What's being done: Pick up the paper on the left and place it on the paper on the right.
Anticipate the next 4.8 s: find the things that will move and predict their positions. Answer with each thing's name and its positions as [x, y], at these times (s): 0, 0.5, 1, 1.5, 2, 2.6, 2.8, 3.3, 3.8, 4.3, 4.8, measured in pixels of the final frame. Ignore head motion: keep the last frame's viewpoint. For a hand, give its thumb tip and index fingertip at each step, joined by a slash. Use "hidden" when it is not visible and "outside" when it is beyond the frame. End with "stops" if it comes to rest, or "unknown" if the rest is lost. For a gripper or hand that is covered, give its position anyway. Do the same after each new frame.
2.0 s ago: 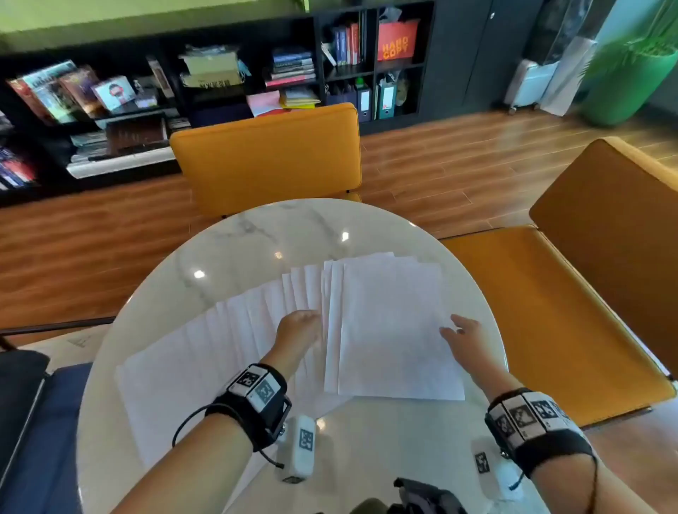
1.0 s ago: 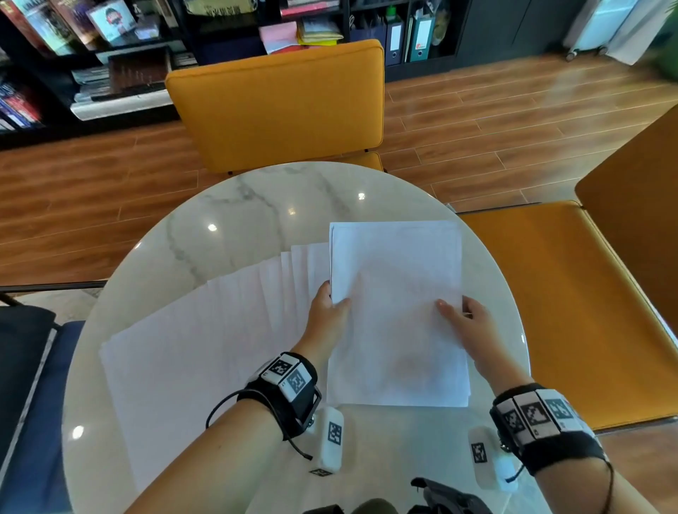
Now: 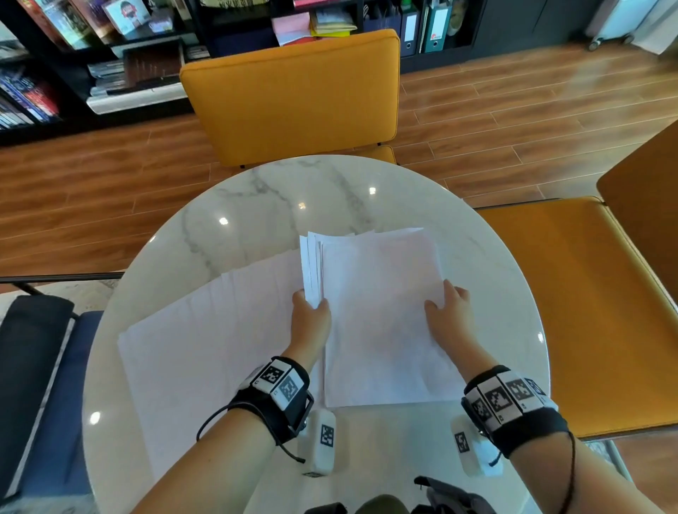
stack of white paper: [383, 318] [386, 308] [378, 329] [367, 333] [352, 324] [339, 346] [341, 346] [340, 346] [331, 342] [324, 342] [332, 352]
left hand: [322, 302]/[314, 293] [335, 300]/[333, 282] [295, 319]/[295, 312] [283, 322]/[274, 314] [295, 316]/[293, 293] [252, 331]/[241, 316] [237, 341]/[223, 328] [245, 338]/[240, 319] [276, 329]/[276, 310] [265, 326]/[263, 313] [208, 366]/[188, 363]
right hand: [430, 301]/[446, 282] [420, 292]/[435, 277] [411, 305]/[415, 300] [398, 302]/[410, 292] [379, 297]/[395, 297] [361, 309]/[371, 298] [362, 309]/[372, 298] [366, 309]/[376, 297] [357, 306]/[370, 293] [351, 315]/[358, 305] [354, 322]/[362, 312]

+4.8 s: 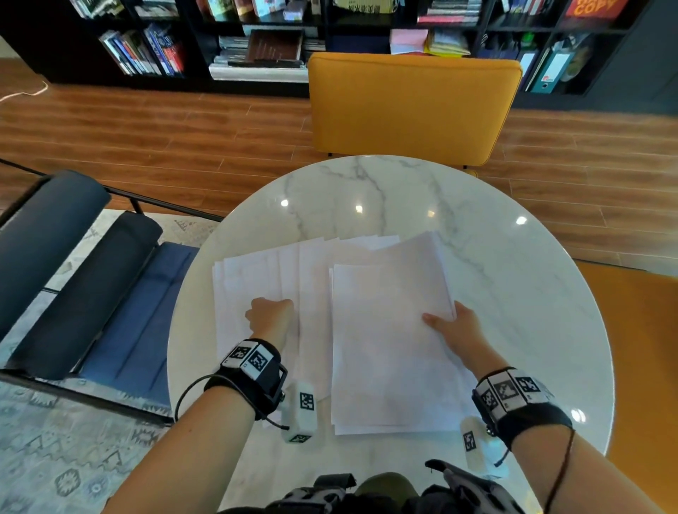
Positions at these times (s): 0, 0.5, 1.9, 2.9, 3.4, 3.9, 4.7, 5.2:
stack of white paper: [394, 337] [390, 335] [384, 334] [387, 333] [374, 323] [364, 310] [353, 334] [348, 337]
loose white paper sheets: [260, 307] [260, 307] [260, 307] [260, 307] [260, 307] [260, 307] [260, 323] [273, 317]
left hand: [284, 311]/[264, 305] [291, 306]/[291, 292] [321, 286]/[326, 304] [332, 288]/[325, 295] [336, 298]/[333, 285] [337, 278]/[336, 259] [234, 342]/[205, 335] [258, 329]/[246, 313]
right hand: [424, 315]/[431, 310] [423, 309]/[431, 301] [414, 316]/[425, 300] [422, 315]/[428, 307] [417, 307]/[435, 290] [401, 313]/[387, 314] [389, 327]/[391, 316] [382, 325]/[387, 315]

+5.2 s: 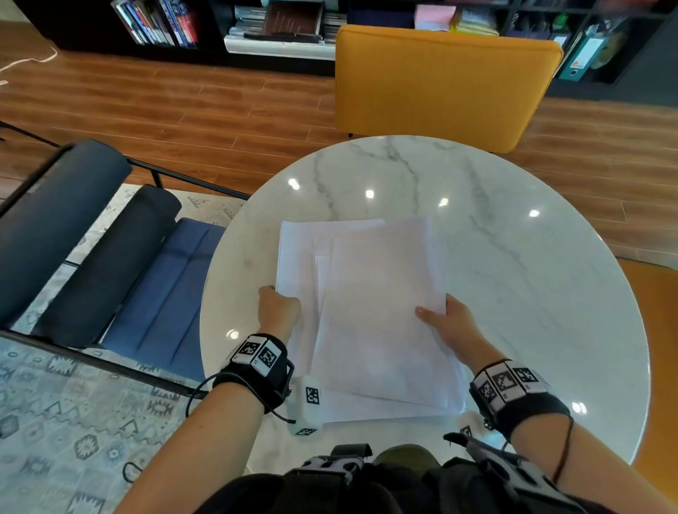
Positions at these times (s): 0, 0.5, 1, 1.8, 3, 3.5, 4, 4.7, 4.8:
stack of white paper: [381, 318] [382, 315] [424, 239] [442, 281] [451, 275] [456, 273] [447, 276] [460, 257] [455, 258]
left hand: [292, 306]/[277, 291] [338, 297]/[336, 281] [363, 238]/[352, 213] [376, 241]/[355, 215] [388, 243]/[368, 218] [392, 225]/[386, 210] [386, 228]/[361, 205] [444, 214]/[445, 208] [440, 211]/[432, 197]
right hand: [417, 308]/[421, 299] [411, 308]/[420, 300] [469, 253]/[471, 241] [496, 273]/[516, 249] [499, 282]/[509, 258] [521, 248]/[533, 240] [513, 250]/[525, 234] [499, 229]/[506, 222] [502, 233]/[511, 230]

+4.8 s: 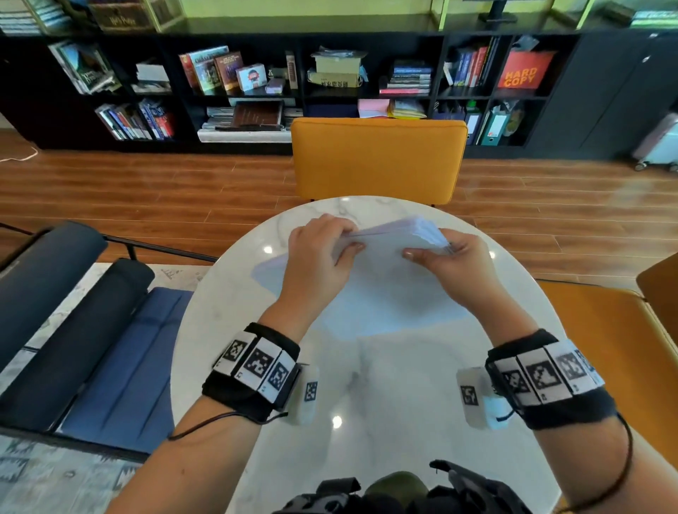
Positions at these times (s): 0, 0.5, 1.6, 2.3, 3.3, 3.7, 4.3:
stack of white paper: [376, 276] [375, 281] [367, 297] [378, 293] [378, 264] [381, 286] [374, 281]
left hand: [359, 241]/[353, 232] [302, 259]/[295, 268] [298, 279]/[288, 267] [316, 265]/[313, 248] [320, 251]/[307, 236] [323, 287]/[323, 277] [325, 316]/[332, 306]
right hand: [406, 252]/[410, 249] [430, 277]/[432, 265] [416, 290]/[423, 280] [428, 276]/[474, 239] [420, 252]/[422, 249] [407, 287]/[419, 281] [397, 316]/[405, 316]

